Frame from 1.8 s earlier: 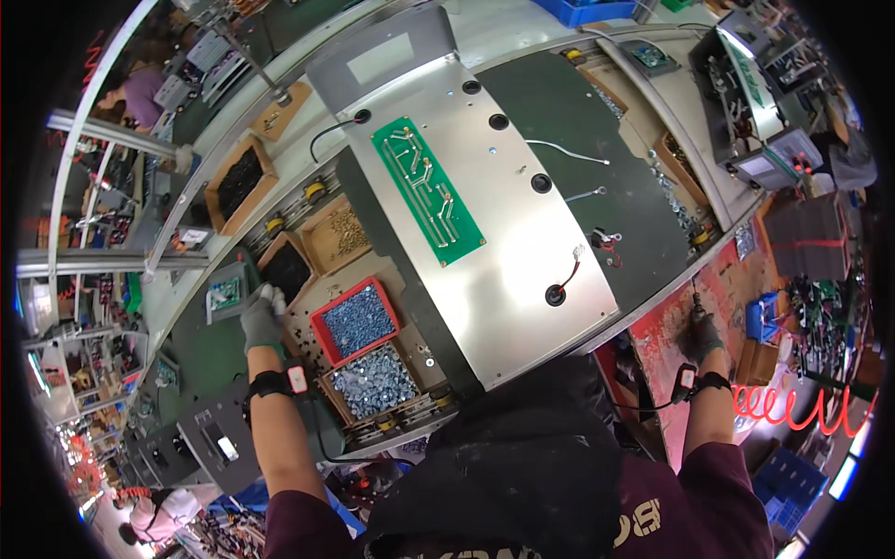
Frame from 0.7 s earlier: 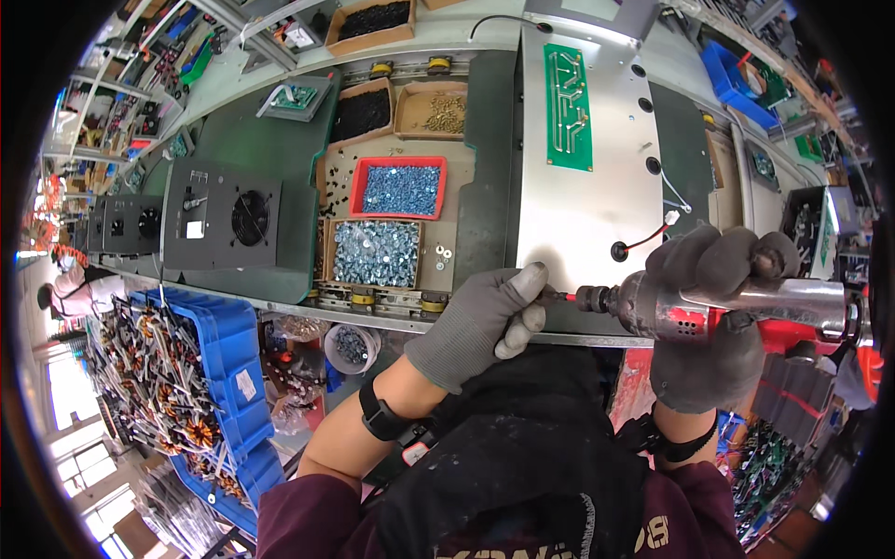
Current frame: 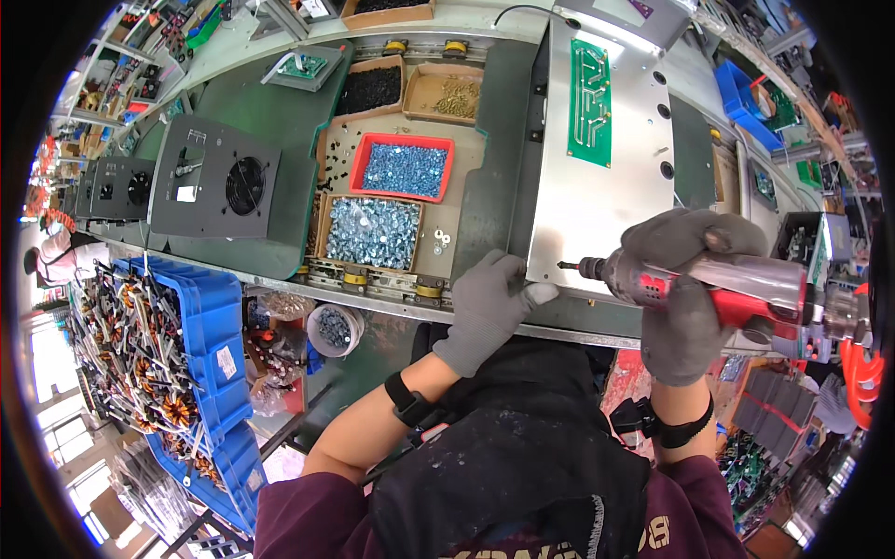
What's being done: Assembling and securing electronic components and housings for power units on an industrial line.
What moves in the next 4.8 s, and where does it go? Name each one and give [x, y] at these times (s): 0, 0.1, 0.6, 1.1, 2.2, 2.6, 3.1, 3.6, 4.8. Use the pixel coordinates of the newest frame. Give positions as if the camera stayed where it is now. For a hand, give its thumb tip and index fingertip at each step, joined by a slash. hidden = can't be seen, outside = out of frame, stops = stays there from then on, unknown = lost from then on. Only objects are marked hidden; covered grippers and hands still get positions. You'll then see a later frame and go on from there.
red and silver pneumatic screwdriver: [713, 288] [701, 286] [675, 319] [677, 334] [698, 452] [752, 384] [756, 432] [760, 433] [741, 351]
left hand: [558, 290]/[522, 272] [559, 294]/[521, 279] [564, 294]/[530, 280] [567, 298]/[538, 280] [375, 112]/[362, 108] [384, 75]/[384, 79] [656, 278]/[627, 320] [651, 338]/[636, 370] [588, 281]/[572, 213]
right hand: [662, 279]/[705, 223] [638, 283]/[674, 233] [585, 305]/[624, 268] [583, 312]/[635, 278] [714, 433]/[724, 431] [783, 370]/[796, 353] [781, 453]/[799, 430] [772, 427]/[792, 399] [706, 307]/[732, 290]

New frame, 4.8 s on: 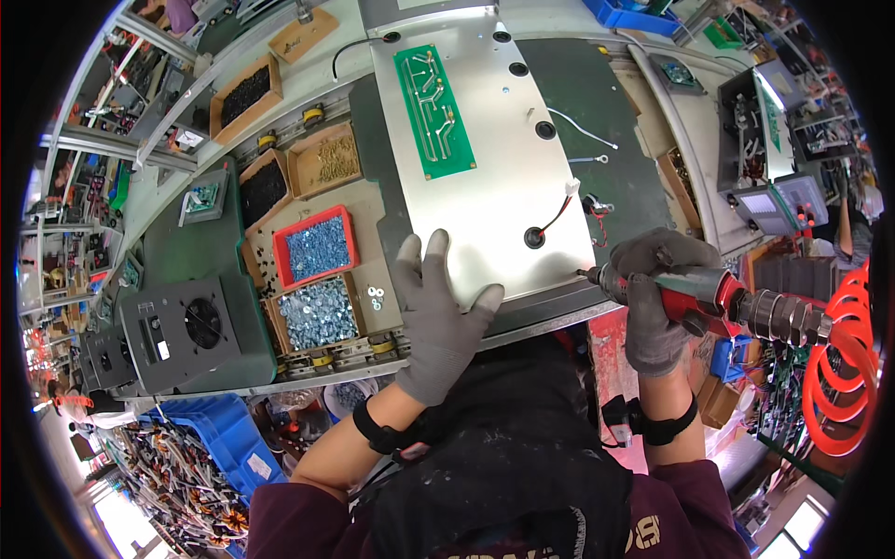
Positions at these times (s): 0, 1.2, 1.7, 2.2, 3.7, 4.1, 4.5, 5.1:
red and silver pneumatic screwdriver: [692, 296] hidden hidden hidden hidden hidden hidden [639, 348]
grey control panel with orange knobs: [675, 73] [675, 73] [675, 73] [676, 74] [542, 270] [516, 236] [526, 236] [526, 236]
left hand: [494, 290]/[439, 238] [347, 229]/[337, 221] [343, 279]/[333, 270] [327, 297]/[315, 288] [486, 327]/[451, 293] [458, 272]/[428, 237] [282, 272]/[282, 269] [280, 268]/[277, 267]
right hand: [618, 271]/[645, 236] [636, 283]/[651, 276] [620, 101]/[625, 103] [658, 88]/[662, 80] [618, 275]/[622, 251] [599, 237]/[613, 209] [681, 255]/[688, 235] [659, 372]/[661, 361]

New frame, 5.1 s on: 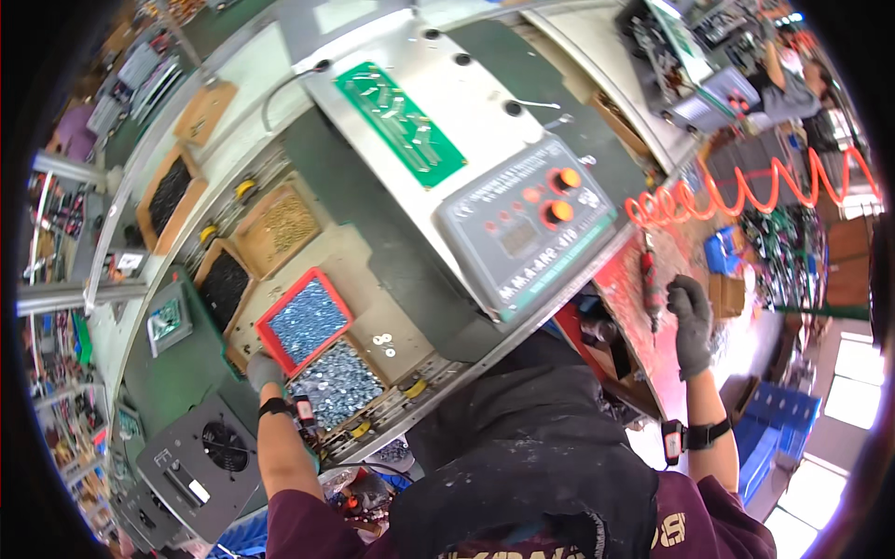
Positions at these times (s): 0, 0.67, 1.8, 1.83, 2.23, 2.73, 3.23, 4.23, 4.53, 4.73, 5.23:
red and silver pneumatic screwdriver: [650, 279] [644, 279] [588, 407] [589, 406] [650, 329] [649, 319] [651, 326] [638, 315] [628, 305] [633, 297] [626, 332]
grey control panel with orange knobs: [529, 224] [529, 224] [529, 224] [529, 224] [530, 217] [546, 225] [558, 248] [551, 238] [564, 236] [565, 240] [572, 246]
left hand: [271, 358]/[268, 358] [268, 386]/[260, 380] [498, 363]/[512, 375] [500, 363]/[515, 375] [454, 280]/[443, 282] [486, 294]/[459, 263] [494, 313]/[464, 270] [490, 303]/[461, 270] [497, 303]/[469, 274] [499, 306]/[472, 277] [455, 341]/[446, 320]
right hand: [677, 291]/[674, 282] [644, 294]/[637, 287] [584, 431]/[561, 402] [585, 430]/[561, 405] [666, 315]/[624, 306] [667, 306]/[632, 296] [671, 313]/[634, 303] [638, 333]/[620, 304] [623, 324]/[618, 293] [626, 319]/[632, 285] [612, 373]/[621, 321]

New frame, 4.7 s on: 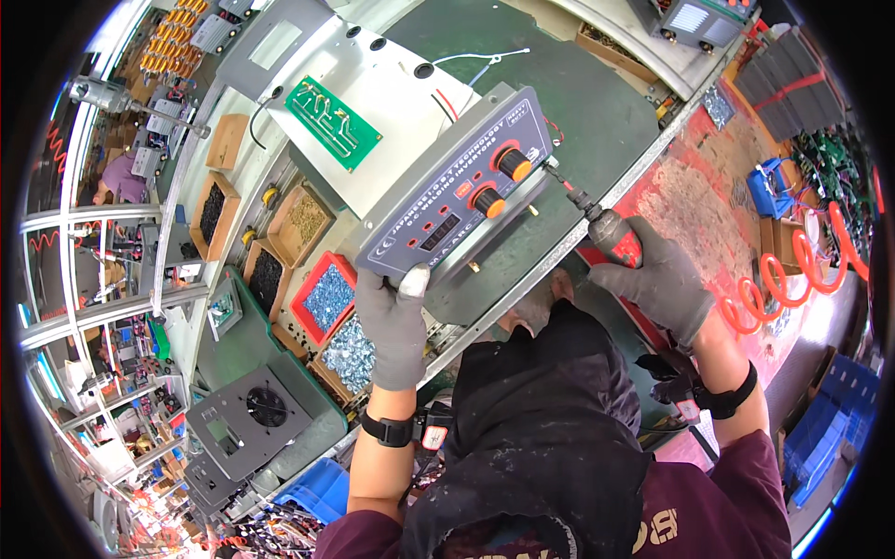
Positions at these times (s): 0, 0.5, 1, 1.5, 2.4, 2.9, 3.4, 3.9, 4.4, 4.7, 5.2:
red and silver pneumatic screwdriver: [622, 247] [593, 301] [489, 392] [496, 393] [492, 353] [675, 239] [690, 209] hidden hidden hidden hidden
grey control panel with orange knobs: [457, 191] [466, 195] [466, 195] [466, 195] [466, 195] [466, 195] [570, 142] [664, 97] hidden hidden hidden
welder chassis with silver plate and green circuit board: [375, 123] [375, 123] [375, 123] [375, 123] [375, 123] [375, 123] [433, 60] [503, 3] [427, 12] stops
dark green conveyor pallet: [473, 161] [473, 161] [473, 161] [473, 161] [473, 161] [473, 161] [489, 99] [498, 55] [331, 97] stops
green conveyor pallet: [249, 361] [249, 361] [249, 361] [249, 361] [249, 361] [249, 361] [249, 361] [249, 361] [263, 342] [272, 323] [277, 301]
open grey chassis with heat sinks and fan: [248, 421] [248, 421] [248, 421] [248, 421] [248, 421] [248, 421] [248, 421] [248, 421] [249, 399] [269, 379] [322, 324]
left hand: [420, 267]/[400, 243] [405, 304]/[406, 285] [404, 311]/[425, 313] [417, 313]/[426, 291] [411, 249]/[436, 257] [421, 289]/[414, 287] [479, 263]/[457, 267] [448, 264]/[427, 248] [380, 362]/[357, 349] [426, 335]/[404, 317] [419, 370]/[422, 365]
right hand: [598, 274]/[617, 233] [580, 341]/[605, 277] [497, 425]/[503, 337] [494, 422]/[507, 354] [489, 373]/[516, 327] [666, 255]/[688, 247] [680, 221]/[694, 202] [619, 204]/[617, 182] [506, 191]/[506, 173] [471, 139]/[453, 134] [473, 104]/[468, 100]

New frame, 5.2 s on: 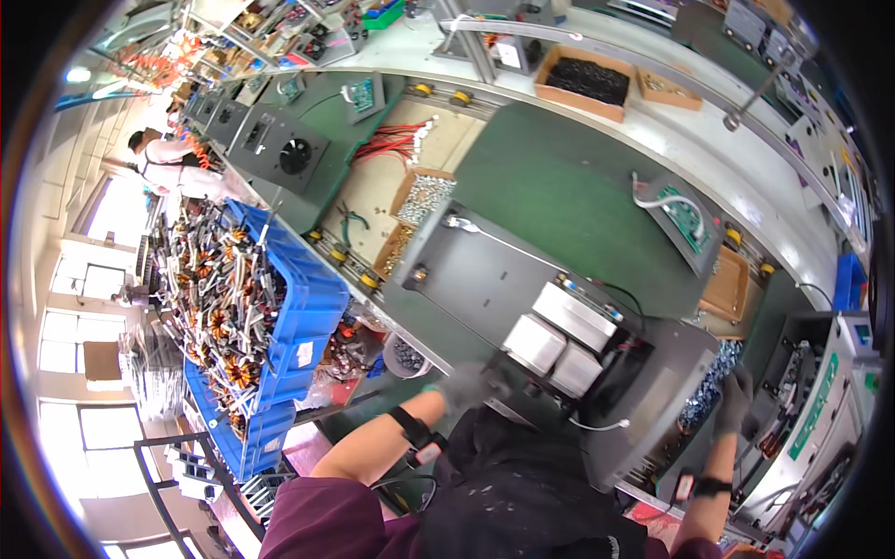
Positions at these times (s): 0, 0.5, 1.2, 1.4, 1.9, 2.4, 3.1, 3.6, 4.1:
green conveyor pallet: [552, 245] [622, 274] stops
open grey chassis with heat sinks and fan: [552, 328] [633, 376] stops
red and black wire with white connector: hidden hidden hidden hidden [490, 264] [514, 291] [516, 264] [488, 263] [502, 210]
left hand: [499, 388]/[500, 383] [420, 291]/[423, 291] [414, 189]/[410, 189] [414, 179]/[410, 185] [425, 262]/[417, 262] [466, 329]/[485, 325] [471, 310]/[486, 310] [482, 249]/[482, 259] [489, 261]/[494, 267]
right hand: [731, 378]/[733, 369] [623, 466]/[626, 458] [565, 410]/[571, 410] [564, 399]/[573, 401] [464, 284]/[472, 259] [512, 277]/[504, 278] [508, 232]/[515, 222] [489, 289]/[498, 267] [479, 288]/[497, 263]

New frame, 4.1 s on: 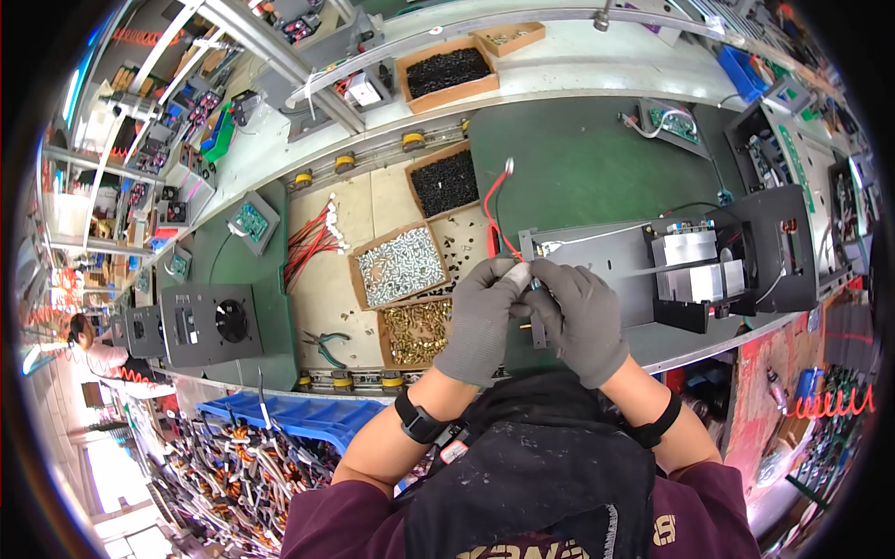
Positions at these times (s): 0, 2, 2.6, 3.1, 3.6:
red and black wire with white connector: [494, 217] [398, 375] stops
copper toroidal transformer with white leads: hidden [254, 433] [89, 442] [141, 182] [209, 147]
left hand: [521, 268]/[526, 270] [253, 438]/[259, 442] [89, 449]/[80, 412] [95, 171]/[145, 72] [226, 123]/[237, 75]
right hand: [537, 295]/[538, 261] [500, 296]/[479, 281] [469, 245]/[437, 222] [534, 185]/[505, 180] [538, 213]/[508, 213]

